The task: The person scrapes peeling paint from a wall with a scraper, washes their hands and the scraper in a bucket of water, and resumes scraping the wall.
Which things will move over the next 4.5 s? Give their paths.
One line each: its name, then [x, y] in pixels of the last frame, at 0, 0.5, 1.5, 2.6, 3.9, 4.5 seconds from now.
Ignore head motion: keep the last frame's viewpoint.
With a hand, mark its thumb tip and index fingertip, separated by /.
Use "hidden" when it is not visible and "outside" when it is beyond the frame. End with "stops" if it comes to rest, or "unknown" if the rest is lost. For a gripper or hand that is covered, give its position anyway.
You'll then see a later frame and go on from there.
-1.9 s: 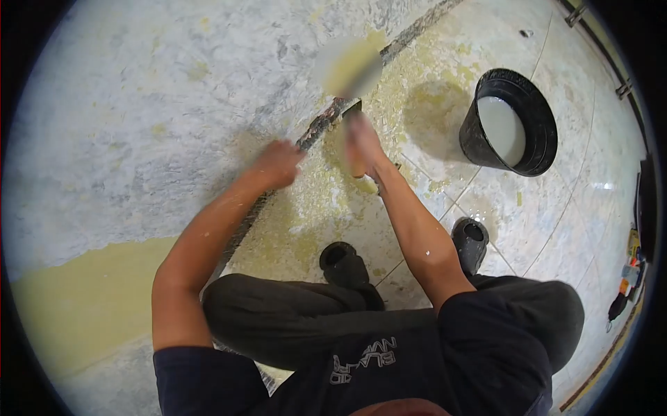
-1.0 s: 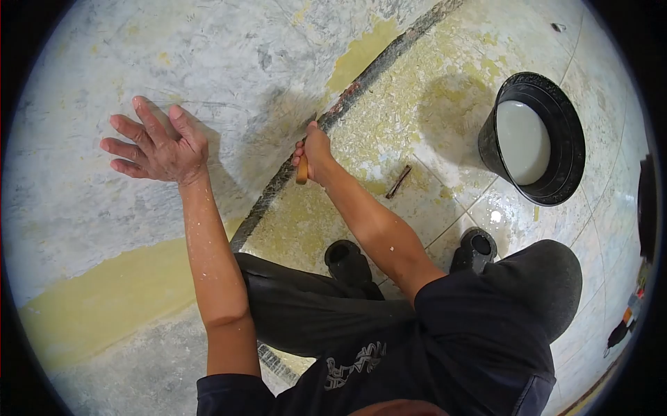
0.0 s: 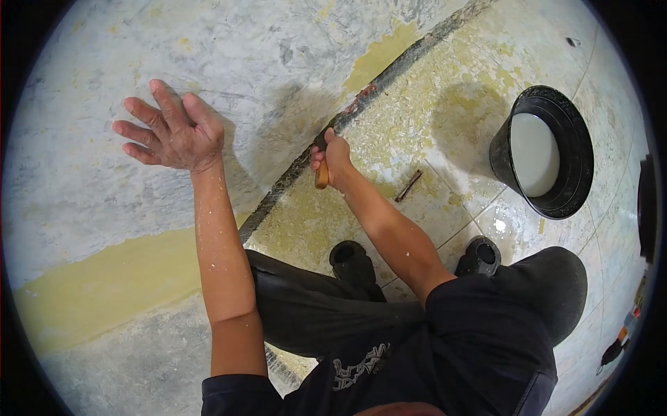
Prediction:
metal scraper with wooden handle: [323, 156] [328, 150] [334, 142] [337, 137] [340, 133] [341, 132]
left hand: [186, 95]/[153, 79] [187, 95]/[155, 78] [191, 88]/[157, 70] [189, 91]/[163, 69] stops
right hand: [327, 129]/[318, 137] [339, 121]/[327, 134] [336, 121]/[329, 127] [341, 112]/[332, 126] [346, 108]/[337, 114] [342, 110]/[337, 118]

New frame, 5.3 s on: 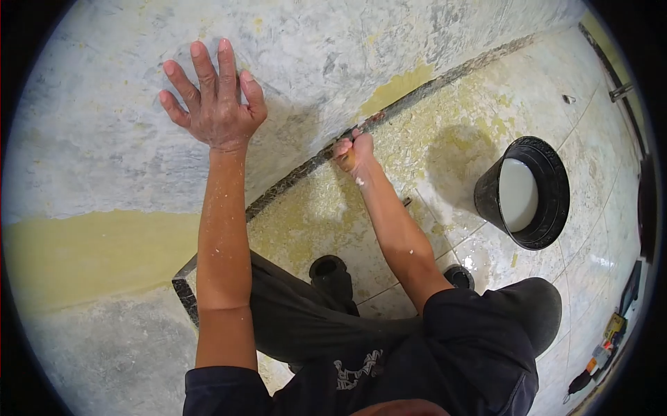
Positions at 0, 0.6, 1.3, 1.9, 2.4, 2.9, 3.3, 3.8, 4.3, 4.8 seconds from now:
metal scraper with wooden handle: [348, 149] [352, 147] [357, 144] [353, 144] [318, 160] [318, 165] [321, 161] [339, 144] [328, 148] [334, 151]
left hand: [244, 72]/[226, 40] [245, 70]/[224, 39] [241, 74]/[223, 42] [241, 74]/[225, 42] [241, 77]/[225, 42] [246, 88]/[242, 52] [246, 90]/[239, 54] [243, 93]/[234, 58] unknown
right hand: [357, 130]/[349, 138] [356, 128]/[351, 142] [363, 122]/[357, 131] [358, 124]/[353, 136] [329, 137]/[317, 148] [332, 139]/[319, 148] [334, 142]/[322, 146] [355, 124]/[343, 125] [335, 132]/[345, 125] [334, 143]/[345, 131]

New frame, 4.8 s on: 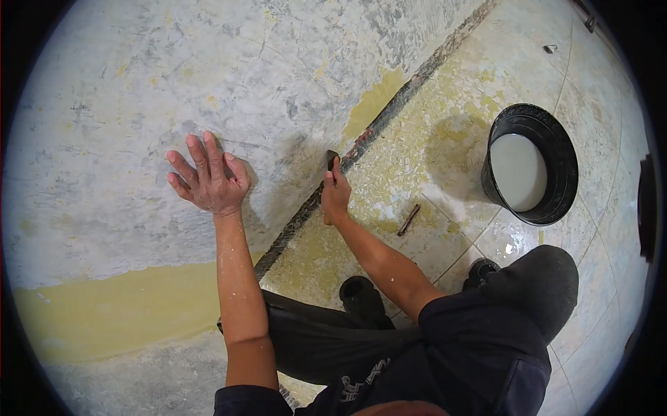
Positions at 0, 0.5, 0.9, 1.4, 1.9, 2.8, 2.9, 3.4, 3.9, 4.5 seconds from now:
metal scraper with wooden handle: [330, 180] [336, 176] [339, 177] [337, 172] [345, 163] [341, 167] [339, 167] [342, 150] [337, 164] [342, 167]
right hand: [328, 173]/[336, 158] [336, 165]/[343, 156] [337, 166]/[344, 155] [335, 162]/[345, 147] [343, 149]/[353, 138] [344, 148]/[350, 141] [340, 146]/[347, 139] [347, 129]/[351, 125] [342, 141]/[337, 138] [346, 144]/[344, 140]

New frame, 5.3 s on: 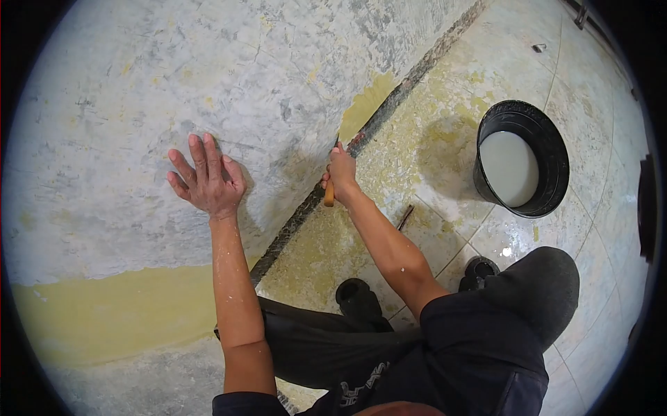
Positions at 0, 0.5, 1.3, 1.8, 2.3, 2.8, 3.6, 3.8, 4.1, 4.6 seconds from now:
metal scraper with wooden handle: [332, 172] [333, 171] [340, 159] [346, 146] [347, 140] [342, 146] [330, 168] [324, 173] [342, 160] [324, 185]
right hand: [333, 151]/[335, 144] [336, 151]/[330, 151] [343, 138]/[347, 132] [349, 126]/[352, 120] [354, 118]/[353, 112] [348, 125]/[352, 117] [333, 144]/[335, 139] [326, 151]/[332, 143] [346, 137]/[345, 134] [328, 162]/[327, 160]

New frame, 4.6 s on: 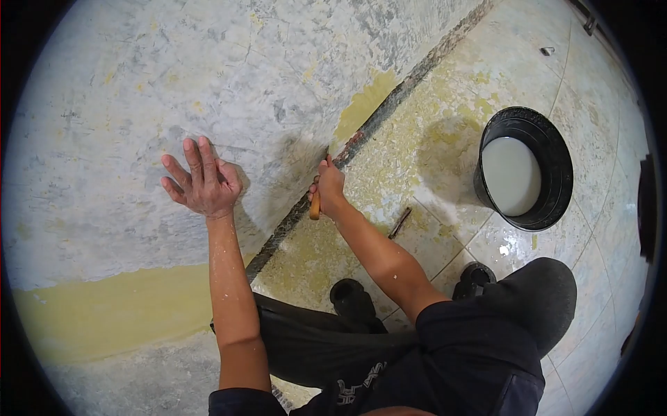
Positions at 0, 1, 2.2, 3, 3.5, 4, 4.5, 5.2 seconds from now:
metal scraper with wooden handle: [320, 186] [332, 179] [330, 175] [323, 167] [323, 177] [325, 176] [331, 171] [323, 178]
right hand: [324, 163]/[324, 160] [337, 157]/[332, 160] [332, 154]/[331, 157] [325, 149]/[334, 141] [324, 158]/[332, 148] [327, 157]/[334, 148] [335, 151]/[340, 145] [326, 157]/[333, 147]

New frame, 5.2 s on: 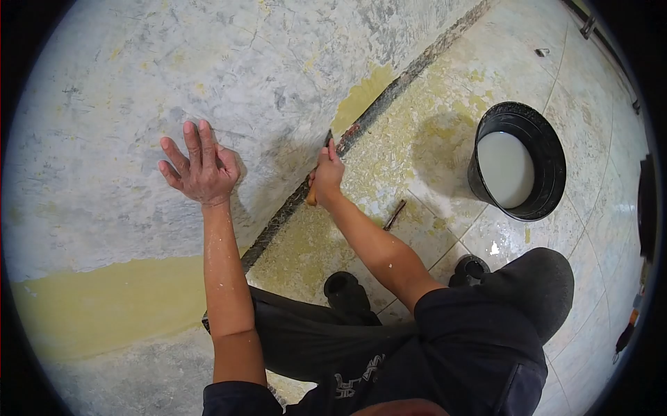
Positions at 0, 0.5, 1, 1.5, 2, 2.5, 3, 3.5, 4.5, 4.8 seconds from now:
metal scraper with wooden handle: [319, 168] [330, 161] [314, 177] [315, 178] [317, 170] [405, 177] [528, 40] [540, 83] [548, 145] [516, 65]
left hand: [212, 145]/[202, 117] [212, 148]/[203, 119] [213, 145]/[205, 116] [213, 144]/[205, 116] [220, 145]/[208, 114] [345, 165]/[352, 137] [452, 124]/[448, 113] [488, 171]/[484, 170] [522, 146]/[522, 132] [465, 67]/[463, 54]
right hand: [323, 148]/[330, 138] [335, 140]/[340, 136] [318, 154]/[324, 146] [317, 155]/[323, 149] [322, 150]/[326, 145] [419, 135]/[421, 122] [536, 58]/[517, 35] [538, 157]/[535, 150] [568, 148]/[567, 141] [535, 67]/[538, 73]

